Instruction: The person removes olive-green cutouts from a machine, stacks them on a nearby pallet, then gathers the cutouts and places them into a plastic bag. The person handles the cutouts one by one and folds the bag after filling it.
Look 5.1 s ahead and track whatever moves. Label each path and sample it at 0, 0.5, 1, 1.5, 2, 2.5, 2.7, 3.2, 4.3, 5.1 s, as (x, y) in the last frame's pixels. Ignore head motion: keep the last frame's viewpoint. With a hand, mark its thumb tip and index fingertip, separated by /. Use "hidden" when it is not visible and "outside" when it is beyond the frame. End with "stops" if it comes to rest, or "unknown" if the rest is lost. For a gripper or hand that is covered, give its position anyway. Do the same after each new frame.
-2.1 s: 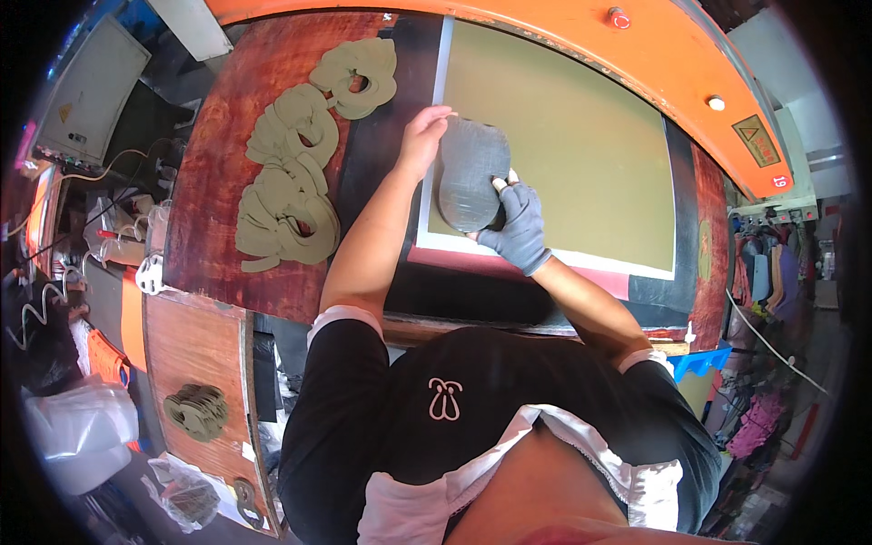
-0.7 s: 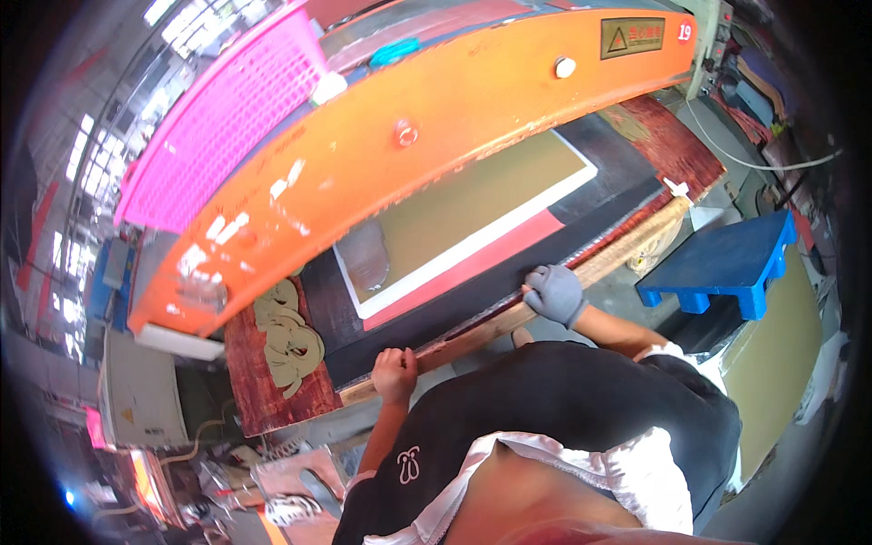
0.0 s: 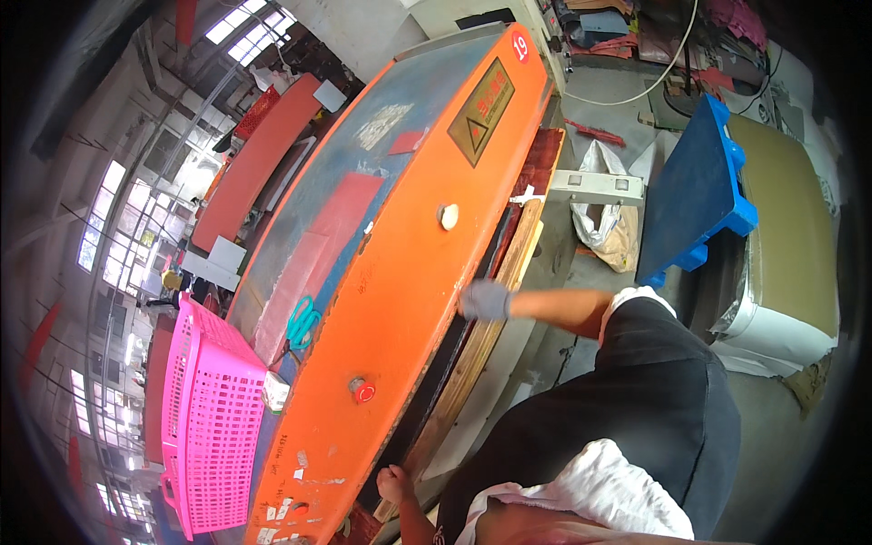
gray metal cutting die: (398, 474) (398, 474) (398, 474) (463, 500) (506, 510) (670, 358) (679, 314) (669, 274) stops
olive-green sheet with a cut corner: (523, 456) (523, 456) (523, 456) (523, 456) (523, 456) (523, 456) (523, 456) (531, 461) (527, 444) (526, 427)
red wooden sliding table with cutting mat: (456, 347) (447, 345) (487, 407) (511, 416) (519, 406) stops
olive-green curved cutouts: hidden hidden hidden hidden hidden hidden hidden hidden (534, 544) outside
left hand: (392, 467)/(394, 477) (402, 482)/(402, 489) (480, 533)/(480, 540) outside outside outside outside outside outside outside
right hand: (461, 311)/(473, 309) (476, 354)/(484, 345) (569, 406)/(577, 399) (470, 542)/(450, 513) outside/(462, 531) (659, 395)/(648, 354) (672, 340)/(663, 291) (618, 376)/(604, 349) (547, 540)/(545, 531) outside

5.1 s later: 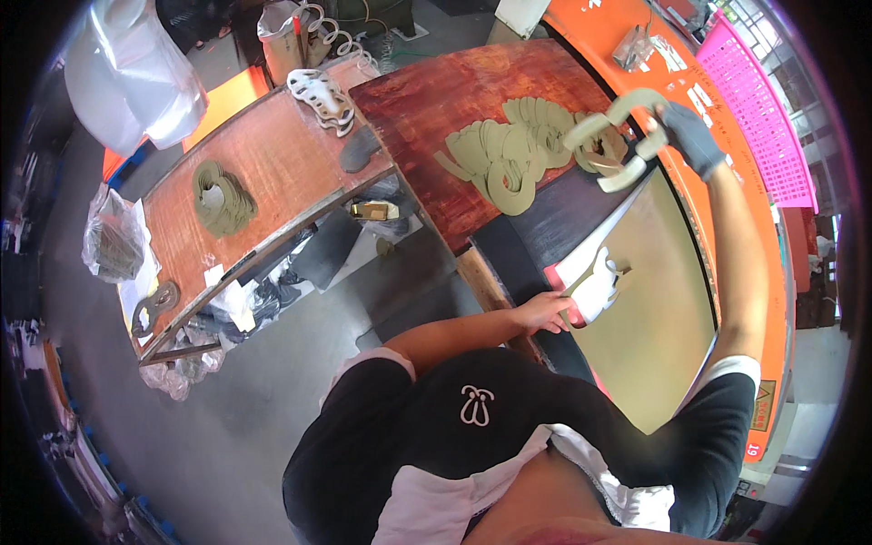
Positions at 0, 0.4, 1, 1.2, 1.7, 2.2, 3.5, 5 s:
olive-green sheet with a cut corner: (651, 300) (664, 260) (628, 288) (636, 287) (636, 287) (636, 287) hidden (670, 498)
olive-green curved cutouts: (616, 136) (516, 130) hidden hidden hidden hidden hidden hidden
olive-green scrap strip: (683, 440) (683, 440) (683, 440) (683, 440) (693, 436) (689, 448) outside hidden
left hand: (574, 301)/(578, 308) (568, 300)/(573, 306) (574, 275)/(582, 277) (596, 257)/(598, 238) (662, 367)/(676, 347) (657, 360)/(672, 343) (654, 450)/(665, 434) unknown
right hand: (660, 106)/(647, 105) (535, 162)/(534, 150) (665, 342)/(674, 339) (677, 422)/(681, 423) (681, 440)/(685, 447) (682, 458)/(680, 458) outside outside

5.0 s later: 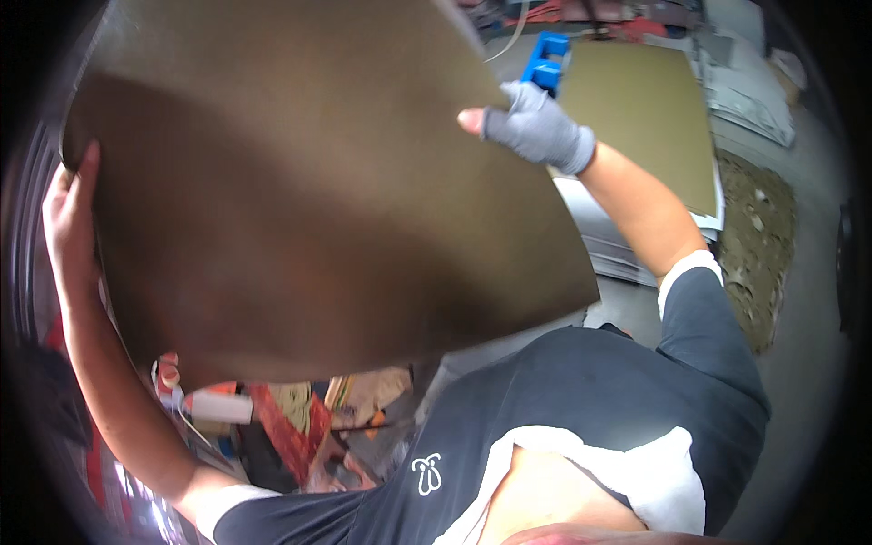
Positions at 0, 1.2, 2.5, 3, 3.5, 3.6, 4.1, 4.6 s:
olive-green sheet with a cut corner: (313, 191) (616, 146) (634, 128) (628, 138) (626, 144) (629, 149) (625, 148) (623, 156)
bunch of olive-green sheets: (638, 123) (638, 123) (638, 123) (638, 123) (638, 123) (638, 123) (638, 123) (618, 144)
left hand: (88, 150)/(98, 141) (557, 173)/(542, 176) (563, 76)/(561, 77) (554, 98)/(554, 101) (553, 119)/(552, 124) (552, 142)/(550, 148) (539, 138)/(534, 142) (529, 157)/(522, 162)
right hand: (469, 121)/(456, 117) (701, 144)/(707, 156) (701, 111)/(706, 116) (694, 105)/(696, 111) (695, 117)/(701, 125) (699, 133)/(705, 141) (692, 150)/(704, 157) (697, 159)/(706, 164)

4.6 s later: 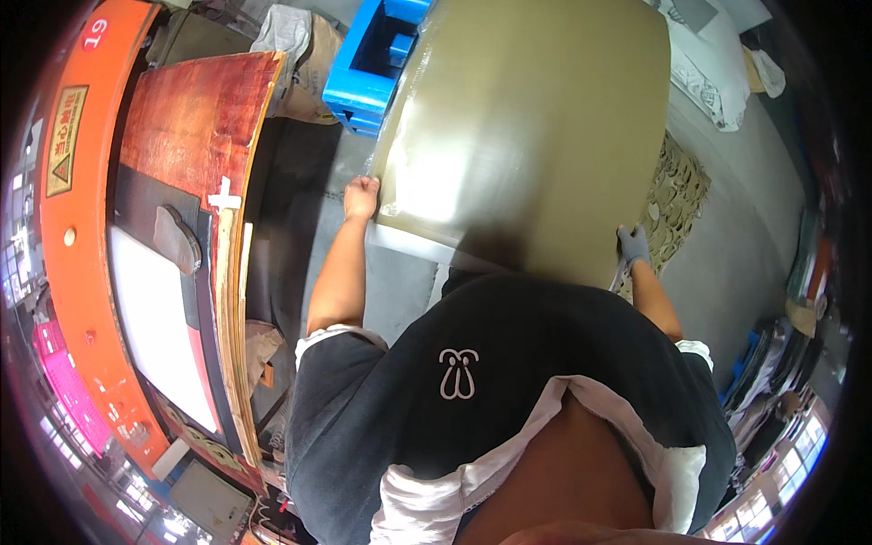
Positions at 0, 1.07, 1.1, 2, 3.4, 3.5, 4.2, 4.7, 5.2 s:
olive-green sheet with a cut corner: (520, 129) (528, 135) (527, 134) (548, 89) (564, 57) (567, 58) (559, 52) (564, 56) (564, 68)
bunch of olive-green sheets: (520, 136) (535, 137) (535, 136) (540, 122) (564, 85) (562, 80) (532, 76) (523, 80) (513, 93)
left hand: (378, 180)/(367, 180) (418, 211)/(420, 212) (418, 211)/(421, 210) (443, 200)/(445, 205) (566, 161)/(549, 125) (568, 169)/(561, 126) (559, 145)/(557, 111) (548, 146)/(547, 112) (532, 156)/(507, 104)
right hand: (620, 224)/(627, 225) (626, 237)/(632, 244) (625, 238)/(632, 245) (575, 173)/(581, 169) (609, 150)/(611, 145) (620, 131)/(621, 134) (586, 128)/(593, 133) (581, 127)/(584, 138) (575, 140)/(579, 155)

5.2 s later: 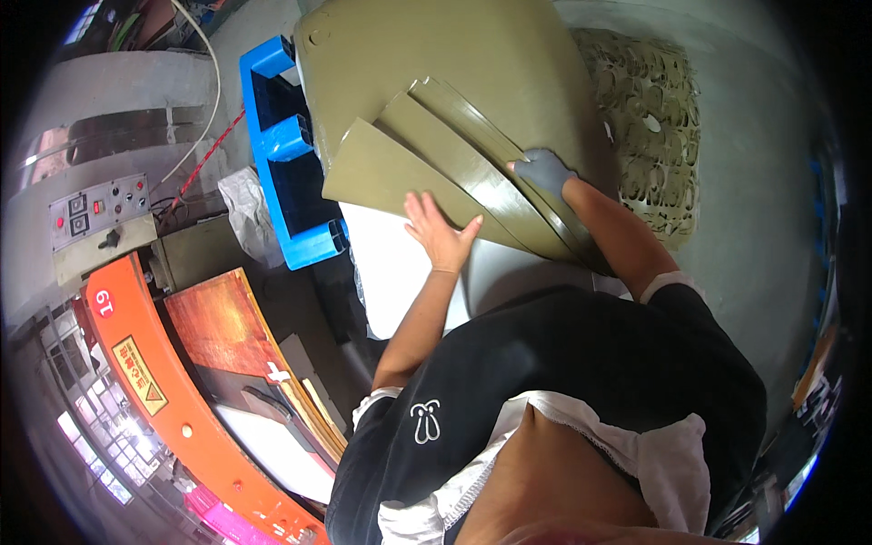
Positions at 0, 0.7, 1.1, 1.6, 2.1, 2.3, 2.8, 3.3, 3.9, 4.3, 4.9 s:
olive-green sheet with a cut corner: (450, 109) (463, 140) (467, 133) (469, 144) (455, 145) (458, 145) (453, 148) (449, 163) (450, 171) (451, 159) (452, 175)
bunch of olive-green sheets: (447, 136) (456, 163) (459, 156) (461, 165) (449, 172) (451, 168) (448, 172) (450, 186) (451, 190) (454, 176) (456, 195)
left hand: (477, 220)/(424, 195) (471, 234)/(423, 240) (479, 231)/(426, 238) (475, 240)/(431, 237) (469, 246)/(431, 242) (471, 246)/(431, 242) (471, 253)/(435, 245) (471, 275)/(443, 253) (478, 272)/(446, 253) (480, 257)/(445, 245) (459, 294)/(464, 278)
right hand: (511, 166)/(527, 173) (510, 168)/(519, 167) (512, 160)/(511, 167) (503, 206)/(511, 215) (492, 228)/(489, 229) (493, 226)/(492, 229) (489, 237)/(482, 205) (484, 268)/(478, 246) (490, 256)/(486, 243) (496, 245)/(491, 233) (492, 250)/(479, 222)

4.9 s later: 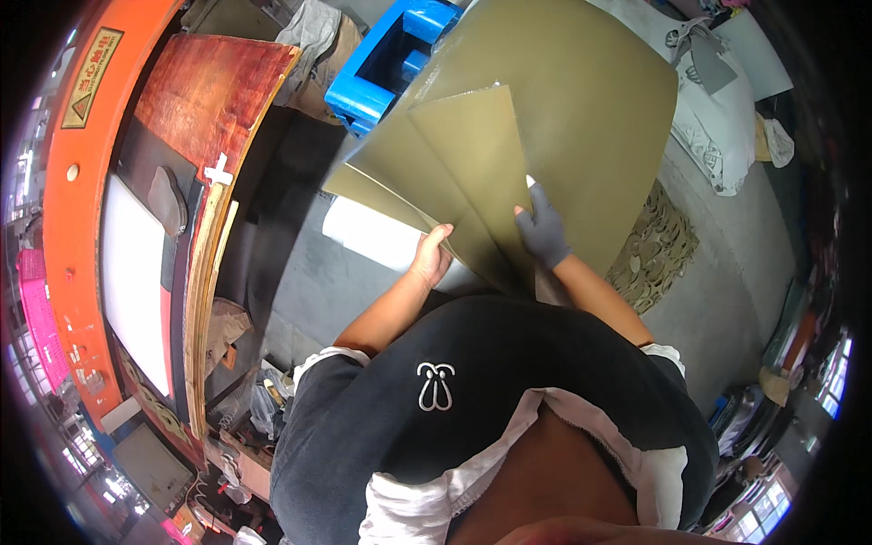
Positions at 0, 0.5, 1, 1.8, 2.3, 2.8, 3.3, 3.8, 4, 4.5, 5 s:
olive-green sheet with a cut corner: (538, 136) (523, 144) (530, 142) (541, 129) (540, 122) (546, 140) (539, 247) (454, 323) (439, 351) (573, 218) (525, 164)
bunch of olive-green sheets: (526, 150) (514, 158) (518, 155) (534, 141) (529, 136) (535, 149) (534, 254) (450, 328) (434, 355) (573, 218) (525, 164)
left hand: (449, 225)/(457, 219) (444, 235)/(452, 225) (439, 239)/(451, 227) (543, 205)/(490, 187) (475, 209)/(473, 225) (499, 215)/(495, 237) (467, 327)/(464, 330) (403, 363)/(405, 365) (399, 373)/(402, 372) (575, 119)/(568, 115) (479, 189)/(467, 160)
right hand: (519, 207)/(523, 182) (464, 244)/(453, 231) (536, 202)/(544, 192) (514, 231)/(528, 208) (531, 211)/(540, 205) (524, 257)/(533, 241) (486, 388)/(490, 379) (406, 445)/(410, 437) (397, 467)/(397, 454) (720, 149)/(740, 110) (563, 242)/(579, 221)

